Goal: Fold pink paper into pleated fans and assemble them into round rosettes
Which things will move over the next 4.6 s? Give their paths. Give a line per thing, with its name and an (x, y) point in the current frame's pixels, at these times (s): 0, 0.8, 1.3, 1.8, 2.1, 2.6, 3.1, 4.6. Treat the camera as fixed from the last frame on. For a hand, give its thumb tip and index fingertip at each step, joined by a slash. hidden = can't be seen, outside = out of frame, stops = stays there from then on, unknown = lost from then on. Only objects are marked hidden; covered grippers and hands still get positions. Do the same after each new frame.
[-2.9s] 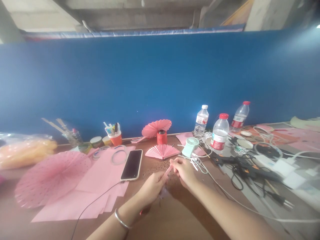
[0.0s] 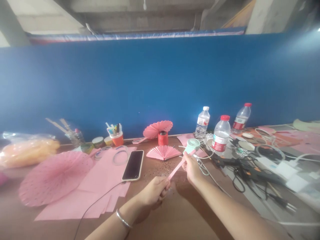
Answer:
folded pink paper strip: (173, 173) (177, 165) (174, 165) (182, 164) (195, 155) (192, 151) (184, 144) (172, 118)
small pleated pink paper fan: (163, 153) (163, 153) (163, 153) (163, 153) (163, 153) (170, 152) (169, 151) (150, 138)
left hand: (170, 178)/(167, 189) (163, 173)/(162, 183) (161, 174)/(162, 182) (163, 174)/(162, 183) (159, 172)/(160, 177) (161, 158)/(165, 155) (165, 159)/(165, 160) (148, 135)/(150, 129)
right hand: (184, 151)/(186, 162) (167, 170)/(167, 172) (180, 154)/(182, 160) (167, 170)/(168, 173) (179, 155)/(181, 162) (185, 153)/(181, 159) (177, 157)/(177, 158) (157, 135)/(153, 136)

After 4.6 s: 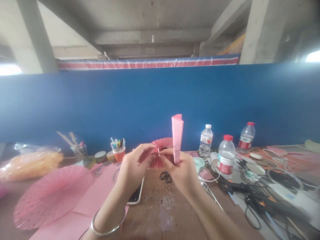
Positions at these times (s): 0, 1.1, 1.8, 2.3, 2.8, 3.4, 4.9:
folded pink paper strip: (177, 139) (192, 123) (194, 123) (194, 123) (195, 124) (199, 135) (210, 147)
small pleated pink paper fan: (156, 160) (164, 158) (164, 158) (166, 157) (160, 155) (132, 148) (129, 149)
white tape backing strip: hidden hidden hidden hidden (163, 154) (161, 146) (176, 156)
left hand: (153, 155)/(155, 148) (159, 159)/(163, 155) (159, 160)/(163, 154) (162, 158)/(164, 154) (153, 152)/(154, 149) (116, 141)/(121, 141) (115, 143)/(118, 144)
right hand: (162, 156)/(158, 156) (165, 158)/(165, 163) (166, 159)/(164, 163) (168, 159)/(169, 164) (169, 160)/(169, 163) (175, 153)/(176, 154) (192, 147)/(194, 147)

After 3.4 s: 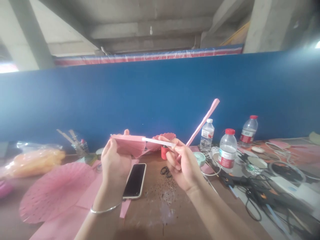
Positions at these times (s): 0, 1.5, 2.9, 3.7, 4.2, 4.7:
folded pink paper strip: (199, 129) (210, 142) (188, 137) (192, 131) (193, 131) (183, 131)
small pleated pink paper fan: (130, 144) (128, 145) (146, 150) (144, 150) stops
white tape backing strip: (159, 141) (175, 151) (177, 193) stops
left hand: (113, 137)/(119, 138) (112, 140)/(115, 141) (133, 143)/(136, 142) (128, 139)/(129, 140) (129, 140)/(130, 139) (133, 142)/(132, 138)
right hand: (174, 148)/(175, 149) (192, 142)/(194, 142) (161, 149)/(161, 149) (164, 148)/(165, 146) (165, 148)/(166, 146) (162, 150)/(161, 149)

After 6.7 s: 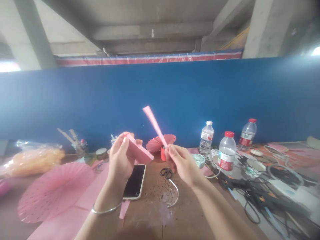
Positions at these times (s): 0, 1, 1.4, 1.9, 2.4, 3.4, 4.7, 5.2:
folded pink paper strip: (158, 130) (169, 135) (167, 139) (160, 142) (160, 142) (160, 140) (156, 146) (157, 149)
small pleated pink paper fan: (139, 153) (152, 156) (156, 155) (155, 151) (155, 151) (153, 152) (149, 151) (150, 153)
left hand: (129, 137)/(129, 135) (144, 142)/(144, 140) (150, 146)/(151, 142) (143, 142)/(141, 138) (143, 142)/(141, 138) (140, 142)/(139, 137) (140, 142)/(140, 137) (147, 146)/(144, 140)
right hand: (170, 145)/(169, 161) (171, 146)/(162, 149) (172, 146)/(164, 140) (174, 147)/(164, 138) (173, 147)/(163, 139) (172, 147)/(164, 139) (167, 153)/(157, 145) (164, 155)/(158, 145)

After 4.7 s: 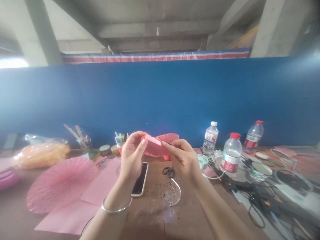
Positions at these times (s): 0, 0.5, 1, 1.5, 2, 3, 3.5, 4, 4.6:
folded pink paper strip: (161, 144) (163, 147) (171, 145) (189, 154) (177, 154) (169, 156) (175, 180) (166, 180) (171, 178)
small pleated pink paper fan: (154, 149) (155, 150) (161, 153) (157, 148) (166, 154) (163, 155) (166, 161) (158, 156) (158, 157)
left hand: (146, 139)/(145, 135) (153, 144)/(149, 138) (156, 148)/(156, 142) (149, 141)/(147, 137) (160, 153)/(159, 146) (167, 160)/(166, 151) (164, 147)/(165, 142) (154, 143)/(154, 138) (154, 142)/(156, 139)
right hand: (172, 152)/(162, 143) (169, 153)/(163, 143) (173, 148)/(169, 149) (187, 139)/(182, 136) (174, 150)/(172, 153) (168, 156)/(178, 155) (166, 149)/(174, 156) (159, 158)/(162, 157) (159, 155)/(161, 163)

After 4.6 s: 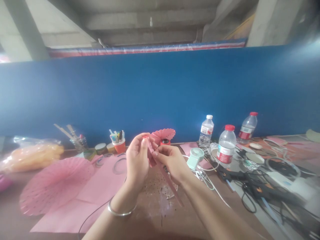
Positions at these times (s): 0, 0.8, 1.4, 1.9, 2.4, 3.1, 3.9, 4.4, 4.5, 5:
folded pink paper strip: (165, 174) (162, 171) (154, 163) (155, 166) (158, 164) (149, 163) (151, 149) (156, 146) (156, 145) (157, 153)
small pleated pink paper fan: (151, 153) (155, 152) (140, 150) (141, 151) (148, 144) (144, 154) (153, 154) (156, 150) (156, 149) (157, 156)
left hand: (147, 139)/(149, 136) (152, 141)/(154, 139) (132, 134)/(134, 132) (130, 134)/(132, 132) (144, 138)/(148, 131) (132, 133)/(139, 140) (148, 145)/(146, 144) (153, 146)/(151, 142) (153, 145)/(152, 141) (134, 149)/(136, 143)
right hand: (152, 151)/(154, 160) (152, 152)/(157, 159) (147, 157)/(158, 166) (146, 158)/(157, 165) (149, 156)/(149, 166) (148, 162)/(150, 167) (161, 165)/(163, 159) (161, 156)/(161, 155) (164, 151)/(164, 156) (167, 158)/(168, 159)

